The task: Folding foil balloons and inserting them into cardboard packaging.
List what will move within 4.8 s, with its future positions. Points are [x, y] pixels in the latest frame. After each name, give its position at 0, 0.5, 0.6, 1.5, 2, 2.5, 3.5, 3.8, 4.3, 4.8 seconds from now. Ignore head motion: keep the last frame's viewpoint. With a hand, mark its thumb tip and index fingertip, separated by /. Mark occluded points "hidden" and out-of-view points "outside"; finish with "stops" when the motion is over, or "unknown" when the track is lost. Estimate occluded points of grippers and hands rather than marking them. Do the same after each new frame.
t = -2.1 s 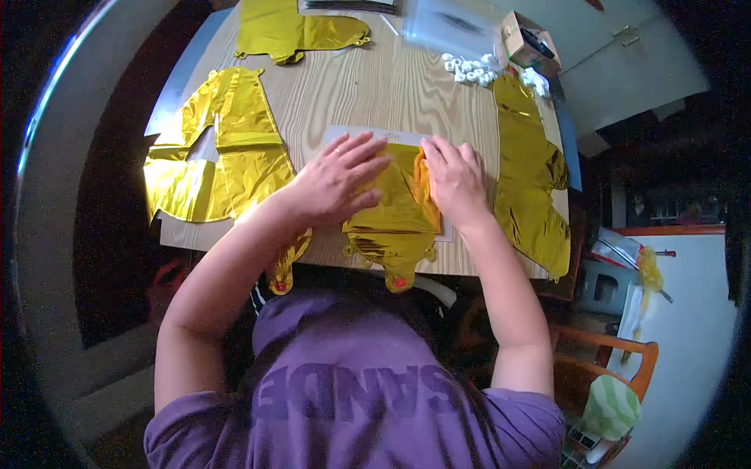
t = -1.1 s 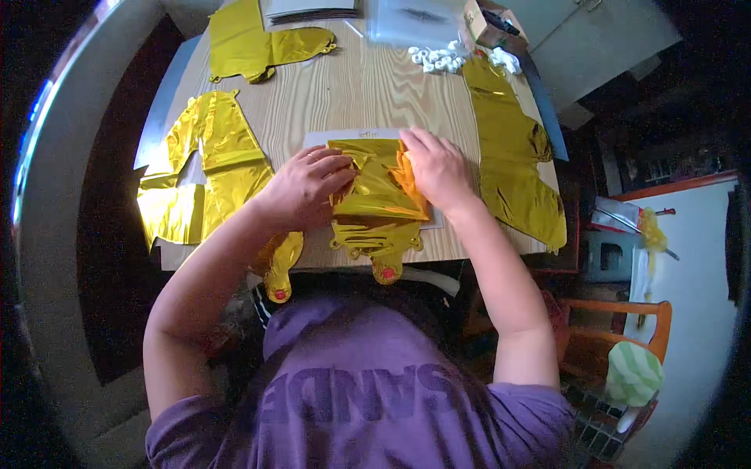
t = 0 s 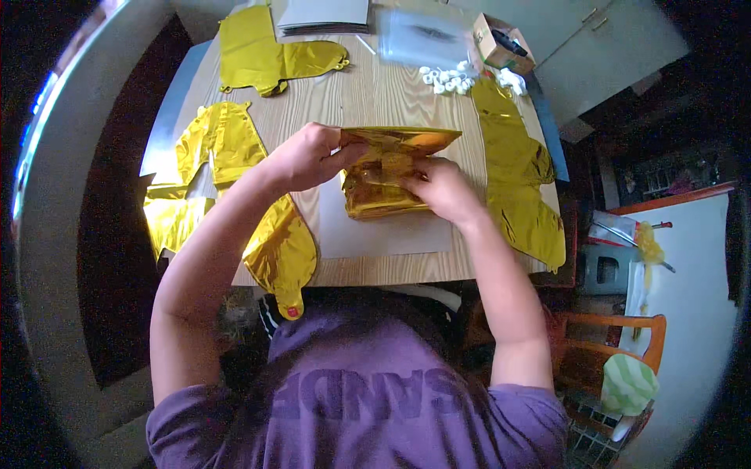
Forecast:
gold foil balloon: [388, 174] [393, 181] [390, 187] [391, 178] [390, 182] [386, 192] [380, 204] [381, 203] [379, 213] [376, 214]
left hand: [361, 150]/[358, 150] [355, 197]/[360, 180] [359, 196]/[366, 180] [356, 190]/[367, 167] [351, 196]/[366, 176] [352, 209]/[370, 184] unknown
right hand: [403, 182]/[405, 169] [438, 178]/[450, 166] [454, 161]/[460, 155] [465, 222]/[469, 218] [456, 196]/[453, 186] [419, 153]/[421, 142] [418, 163]/[417, 156] [413, 161]/[417, 169] [411, 171]/[423, 183] [478, 129]/[477, 130]

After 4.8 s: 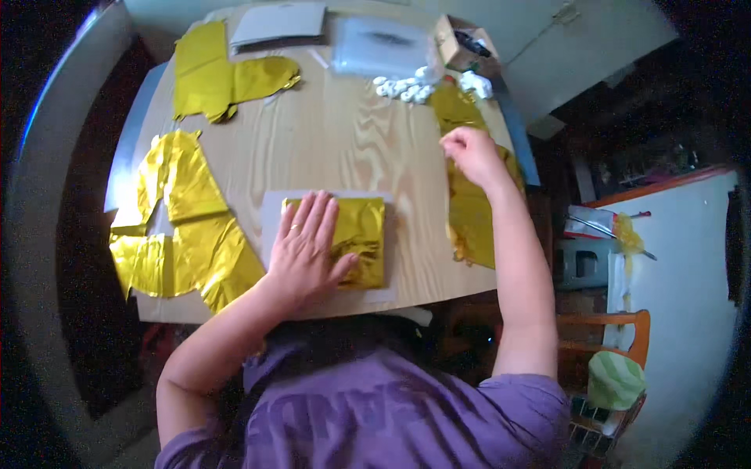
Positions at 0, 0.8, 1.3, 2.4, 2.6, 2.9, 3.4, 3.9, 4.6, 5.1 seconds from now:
right hand: [443, 143]/[443, 144] [477, 94]/[489, 95] [385, 205]/[376, 197] [374, 201]/[379, 196] [377, 204]/[376, 196] [373, 203]/[370, 196] [383, 201]/[384, 196] [388, 206]/[385, 199] [382, 261]/[379, 211] [340, 249]/[351, 196]

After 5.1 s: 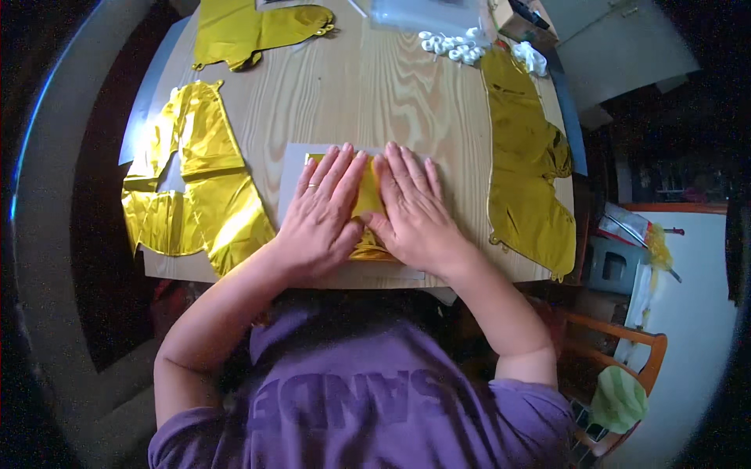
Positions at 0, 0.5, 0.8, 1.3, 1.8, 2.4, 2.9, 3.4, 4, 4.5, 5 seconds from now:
clear plastic bag with warning text: [426, 12] [426, 12] [426, 12] [426, 12] [426, 12] [430, 7] [427, 6] [329, 37] [326, 96] [323, 101] [321, 111]
left hand: [350, 216]/[354, 152] [363, 224]/[343, 156] [357, 226]/[334, 160] [363, 218]/[347, 153] [367, 239]/[351, 167] [357, 241]/[344, 175] [339, 216]/[334, 157] [310, 164]/[314, 117] [322, 124]/[323, 97] [316, 98]/[309, 96] [316, 113]/[321, 99]
right hand: [366, 215]/[384, 157] [362, 209]/[384, 151] [358, 210]/[384, 153] [382, 203]/[409, 145] [370, 226]/[399, 165] [424, 14]/[455, 11] outside [363, 20]/[369, 23] [350, 138]/[352, 125] [345, 145]/[345, 116] [359, 144]/[363, 119]

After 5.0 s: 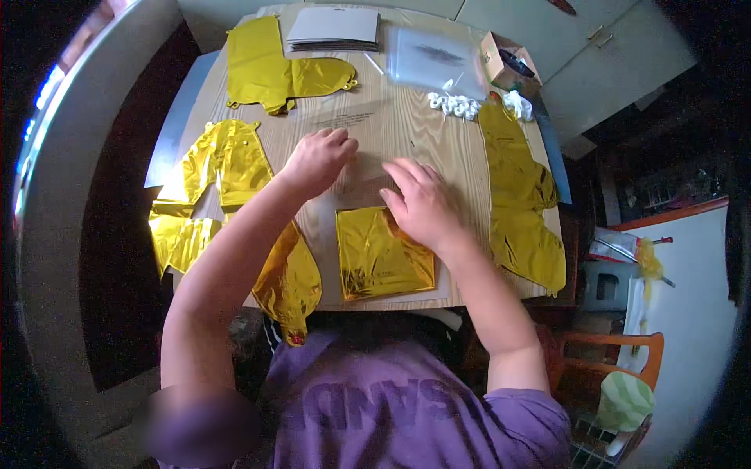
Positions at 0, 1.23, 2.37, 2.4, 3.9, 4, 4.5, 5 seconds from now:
gold foil balloon: [385, 251] [422, 292] [401, 295] [402, 295] [389, 285] [387, 290] [387, 354] [385, 350]
white cardboard backing card: [381, 253] [422, 293] [403, 295] [404, 295] [389, 283] [384, 286] [384, 348] [385, 343]
clear plastic bag with warning text: [346, 158] [358, 195] [363, 229] [364, 228] [387, 250] [386, 254] [390, 324] [386, 339]
left hand: [343, 160]/[348, 147] [354, 218]/[360, 209] [401, 223]/[398, 214] [405, 219]/[399, 212] [312, 203]/[308, 191] [341, 243]/[344, 221] [350, 313]/[360, 296] [329, 361]/[336, 336]
right hand: [385, 189]/[388, 167] [442, 318]/[431, 310] [430, 316]/[428, 300] [429, 316]/[427, 300] [411, 317]/[405, 300] [402, 319]/[398, 303] [453, 307]/[439, 292] [444, 331]/[427, 323]

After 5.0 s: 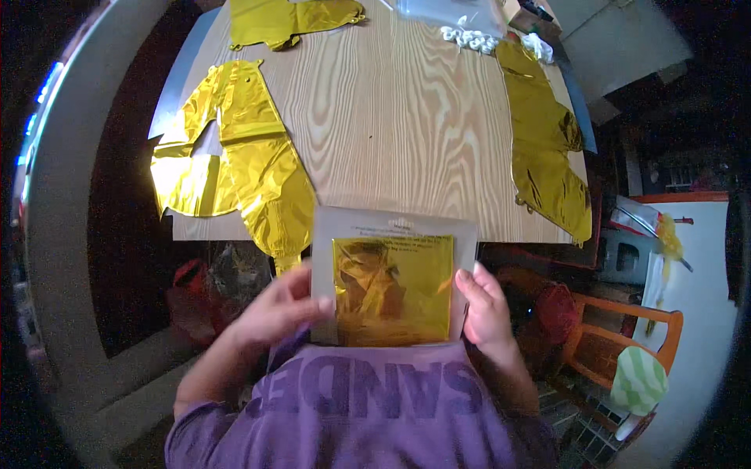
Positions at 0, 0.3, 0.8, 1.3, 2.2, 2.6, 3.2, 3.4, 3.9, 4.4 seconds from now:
gold foil balloon: [393, 291] [392, 291] [396, 276] [408, 266] [409, 241] [406, 226] [420, 235] [418, 227] [413, 211] [423, 219]
white cardboard backing card: [393, 281] [392, 281] [391, 267] [400, 257] [400, 226] [399, 217] [414, 235] [411, 227] [407, 212] [417, 217]
clear plastic bag with warning text: [393, 274] [392, 281] [391, 267] [400, 257] [400, 231] [399, 222] [414, 238] [412, 231] [408, 218] [417, 222]
left hand: [329, 300]/[339, 273] [333, 275]/[340, 253] [335, 261]/[330, 220] [356, 332]/[326, 225] [357, 287]/[328, 220] [361, 286]/[333, 214] [358, 302]/[347, 230] [357, 293]/[347, 227] [360, 277]/[349, 217] [362, 278]/[349, 230]
right hand: [460, 272]/[442, 261] [458, 282]/[441, 273] [460, 268]/[440, 262] [450, 323]/[486, 238] [462, 285]/[486, 252] [414, 283]/[408, 271] [444, 304]/[485, 247] [444, 299]/[475, 246] [463, 270]/[489, 239] [462, 280]/[487, 236]

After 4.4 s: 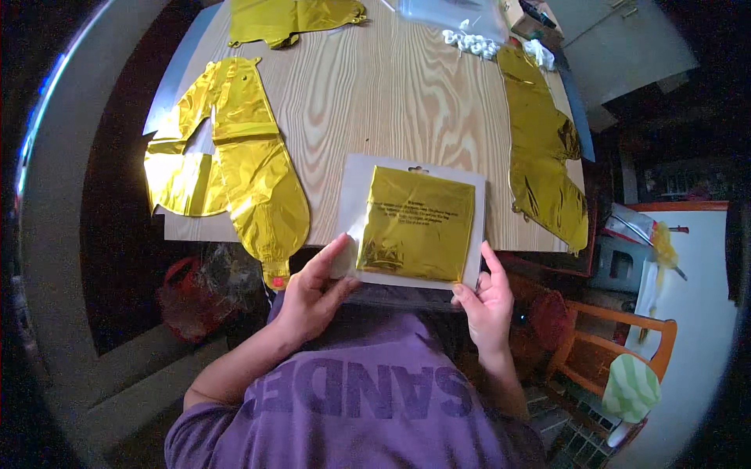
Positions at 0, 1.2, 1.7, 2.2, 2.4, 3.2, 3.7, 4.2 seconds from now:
gold foil balloon: [417, 224] [403, 182] stops
white cardboard backing card: [411, 222] [400, 182] stops
clear plastic bag with warning text: [411, 227] [400, 189] [399, 190] [397, 193] [397, 193] [397, 193] [397, 193] [395, 187]
thin white straw: [390, 5] [390, 5] [390, 5] [390, 5] [390, 5] [390, 5] [387, 14] [437, 256]
left hand: [353, 283]/[342, 234] [413, 201]/[398, 140] [403, 218]/[381, 140] [379, 250]/[396, 188] [379, 249]/[397, 187] [401, 247]/[410, 203] [399, 252]/[405, 218] [392, 233]/[392, 221]
right hand: [455, 288]/[481, 244] [406, 191]/[428, 138] [416, 196]/[441, 135] [450, 254]/[452, 225] [450, 251]/[454, 225] [394, 30]/[400, 30] [395, 35]/[407, 33] [461, 273]/[467, 269]

